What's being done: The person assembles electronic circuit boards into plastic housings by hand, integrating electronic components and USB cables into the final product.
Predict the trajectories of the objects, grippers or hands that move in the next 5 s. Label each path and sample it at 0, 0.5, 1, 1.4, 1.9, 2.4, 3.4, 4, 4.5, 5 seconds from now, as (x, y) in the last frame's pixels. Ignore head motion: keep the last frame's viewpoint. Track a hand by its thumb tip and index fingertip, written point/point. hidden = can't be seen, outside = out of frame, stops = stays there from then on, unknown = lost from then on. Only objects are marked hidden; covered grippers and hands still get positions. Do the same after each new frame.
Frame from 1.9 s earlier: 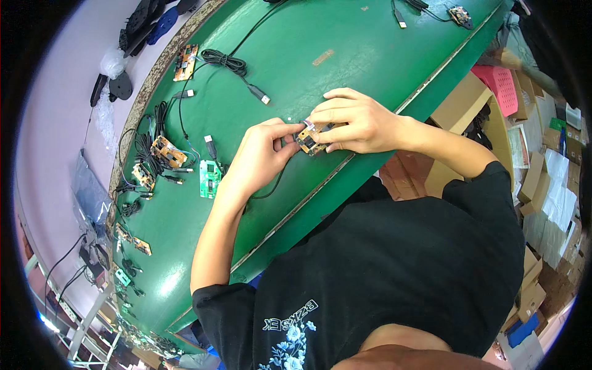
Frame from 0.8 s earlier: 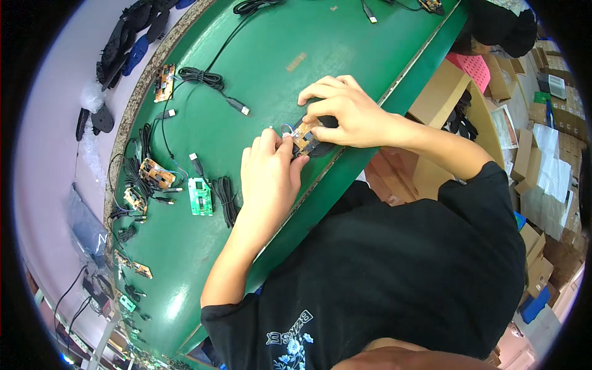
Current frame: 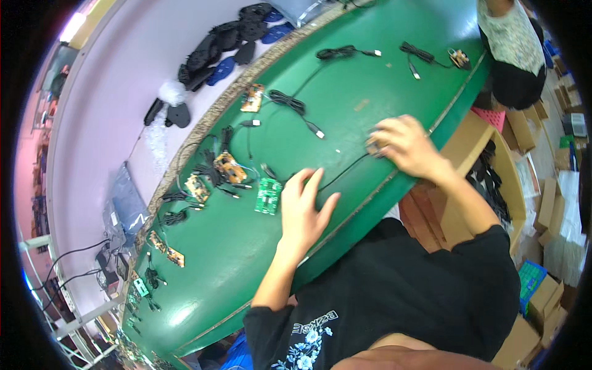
mouse circuit board with USB cable: (375, 146) (451, 87) stops
black plastic mouse base: (377, 151) (457, 97) stops
mouse circuit board with USB cable: (252, 98) (252, 98) (252, 98) (252, 98) (252, 98) (252, 98) (252, 98) (261, 88) (258, 89) (336, 134)
black plastic mouse base: (244, 54) (243, 53) (306, 217) (316, 213) (302, 215) (298, 209) (294, 213) (301, 205) (293, 198) (296, 199)
small clear plastic lens: hidden hidden hidden hidden hidden (311, 188) (294, 210) stops
left hand: (331, 199)/(314, 170) (266, 209)/(253, 190) (317, 232)/(310, 211) (329, 226)/(321, 205) (311, 229)/(296, 206) (300, 224)/(284, 196) (303, 223)/(286, 197) (294, 222)/(277, 202) (266, 206)/(252, 189) (288, 212)/(279, 195)
right hand: (389, 147)/(381, 131) (259, 55)/(248, 47) (239, 183)/(234, 180) (177, 123)/(176, 119) (309, 177)/(306, 171) (321, 182)/(317, 176) (303, 206)/(300, 201) (255, 98)/(275, 79) (258, 98)/(248, 73) (339, 121)/(327, 110)

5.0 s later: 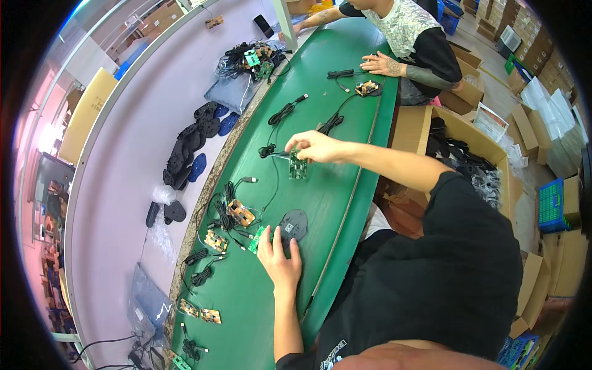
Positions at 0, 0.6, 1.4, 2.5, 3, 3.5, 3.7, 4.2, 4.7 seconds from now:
mouse circuit board with USB cable: (298, 165) (264, 144) (131, 175) (328, 242) (287, 204) (274, 205) (283, 197) (308, 201) (326, 198)
left hand: (290, 240)/(277, 228) (265, 166)/(264, 167) (218, 178)/(204, 178) (297, 269)/(303, 268) (281, 236)/(278, 235) (278, 228)/(273, 226) (282, 224)/(278, 221) (308, 232)/(307, 225) (329, 237)/(327, 230)
right hand: (297, 156)/(286, 153) (251, 129)/(247, 135) (133, 188)/(126, 185) (331, 261)/(320, 262) (283, 221)/(275, 214) (276, 215)/(270, 209) (281, 208)/(277, 202) (305, 213)/(300, 208) (324, 213)/(318, 207)

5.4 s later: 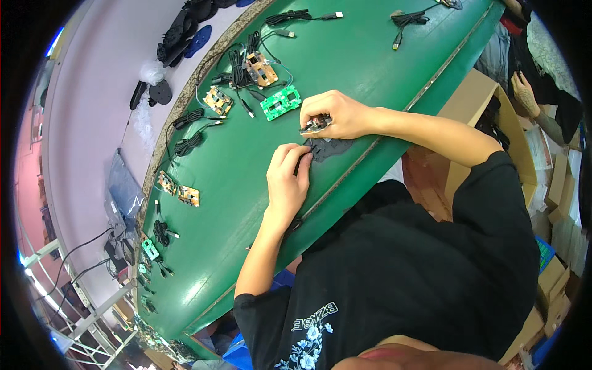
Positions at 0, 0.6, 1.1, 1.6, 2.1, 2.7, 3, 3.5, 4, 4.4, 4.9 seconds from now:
mouse circuit board with USB cable: (316, 124) (298, 132) (321, 139) (321, 145) (325, 143) (335, 142) (336, 140) (336, 139) (329, 144) (365, 109) (412, 64)
black plastic mouse base: (328, 147) (335, 140) (340, 145) (332, 152) (339, 151) (346, 153) (348, 151) (348, 145) (328, 158) hidden hidden
left hand: (308, 155)/(305, 145) (312, 153)/(310, 138) (314, 156)/(313, 141) (310, 157)/(314, 140) (331, 161)/(319, 137) (334, 165)/(322, 144) (332, 164)/(322, 143) (332, 162)/(317, 137) (335, 166)/(315, 133) (243, 165)/(241, 163) (246, 167)/(242, 163)
right hand: (308, 135)/(306, 125) (313, 130)/(303, 120) (336, 144)/(327, 137) (340, 153)/(328, 144) (344, 153)/(330, 143) (354, 141)/(340, 131) (349, 136)/(342, 127) (361, 128)/(344, 104) (340, 149)/(329, 130) (320, 26)/(305, 16) (216, 5)/outside

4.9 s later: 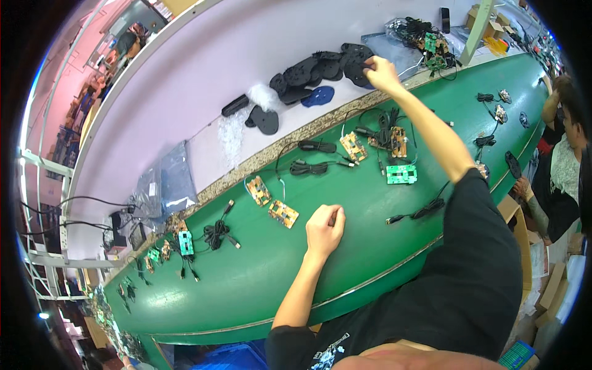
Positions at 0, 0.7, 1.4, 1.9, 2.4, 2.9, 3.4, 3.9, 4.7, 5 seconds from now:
mouse circuit board with USB cable: (401, 174) (401, 174) (401, 174) (401, 174) (401, 174) (423, 68) (399, 264) (369, 284) (375, 224) (373, 226)
black plastic mouse base: (359, 72) (368, 236) (369, 239) (366, 239) (371, 235) (372, 235) (383, 245) stops
small clear plastic lens: hidden hidden (384, 218) (375, 237) (380, 238) stops
left hand: (342, 213)/(339, 208) (376, 251)/(372, 227) (360, 255)/(362, 224) (367, 250)/(364, 218) (369, 249)/(365, 218) (373, 241)/(359, 209) (353, 257)/(361, 255) (349, 246)/(349, 240) (351, 245)/(352, 241) (354, 257)/(356, 244)
right hand: (364, 70)/(366, 62) (249, 156)/(246, 150) (384, 219)/(382, 213) (371, 236)/(373, 232) (377, 226)/(378, 215) (420, 90)/(401, 61) (400, 273)/(411, 251) (387, 289)/(353, 266) (366, 234)/(364, 216) (367, 229)/(363, 215)

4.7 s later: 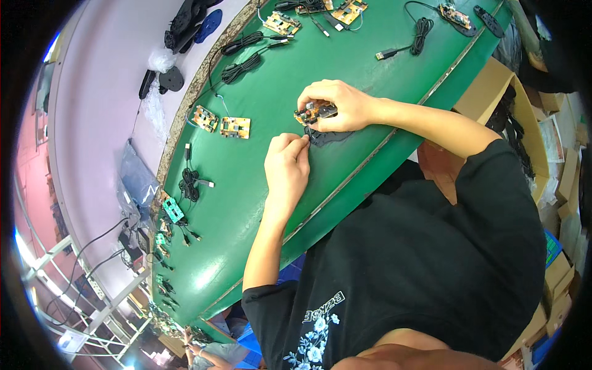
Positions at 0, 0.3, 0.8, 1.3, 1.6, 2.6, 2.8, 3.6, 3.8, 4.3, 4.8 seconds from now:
mouse circuit board with USB cable: (314, 112) (314, 115) (305, 115) (312, 111) (325, 129) (333, 123) (335, 122) (335, 124) (335, 125) (339, 121) (373, 100)
black plastic mouse base: (329, 135) (329, 135) (333, 131) (333, 125) (332, 135) (343, 129) (345, 130) (346, 131) (345, 132) (352, 127) (385, 108)
left hand: (307, 144)/(306, 139) (316, 156)/(311, 141) (311, 135)/(312, 126) (314, 135)/(312, 126) (314, 137)/(315, 120) (328, 143)/(317, 124) (329, 143)/(320, 124) (331, 145)/(320, 124) (331, 146)/(318, 125) (339, 139)/(323, 118) (254, 163)/(254, 163)
right hand: (314, 126)/(303, 108) (315, 120)/(303, 108) (316, 107)/(305, 105) (315, 125)/(301, 110) (345, 138)/(330, 122) (352, 117)/(333, 104) (352, 119)/(337, 108) (351, 125)/(336, 112) (350, 121)/(336, 108) (348, 115)/(339, 104) (235, 83)/(227, 72)

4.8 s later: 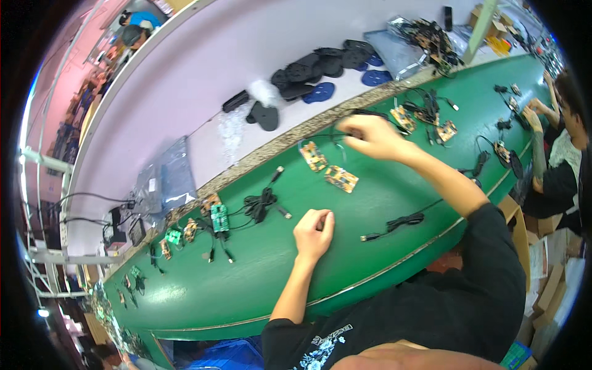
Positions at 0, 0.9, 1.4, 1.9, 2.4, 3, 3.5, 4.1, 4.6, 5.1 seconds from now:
mouse circuit board with USB cable: (433, 199) (479, 184) (479, 184) (479, 184) (479, 184) (479, 184) (479, 184) hidden hidden hidden
black plastic mouse base: (439, 207) (481, 194) (481, 194) (481, 194) (481, 194) (481, 194) (481, 194) hidden hidden hidden
black plastic mouse base: (265, 117) (346, 247) (341, 246) (332, 248) (353, 242) (348, 241) (347, 244) (336, 229) (333, 213) (336, 208)
mouse circuit board with USB cable: (447, 131) (447, 131) (447, 131) (447, 131) (447, 131) (447, 131) (447, 131) (447, 136) (454, 58) hidden
small clear plastic lens: hidden hidden hidden hidden (392, 219) (355, 245) (354, 248) (362, 248) stops
left hand: (330, 213)/(329, 214) (345, 262)/(342, 243) (341, 259)/(338, 242) (340, 258)/(337, 242) (358, 255)/(363, 237) (351, 257)/(349, 225) (349, 259)/(347, 232) (340, 252)/(339, 228) (335, 238)/(335, 217) (336, 233)/(335, 213)
right hand: (349, 142)/(344, 129) (249, 167)/(244, 161) (239, 151)/(244, 144) (244, 144)/(243, 139) (393, 217)/(388, 211) (359, 244)/(357, 240) (358, 241)/(357, 234) (442, 135)/(453, 130) (434, 61)/(439, 45) (380, 81)/(383, 74)

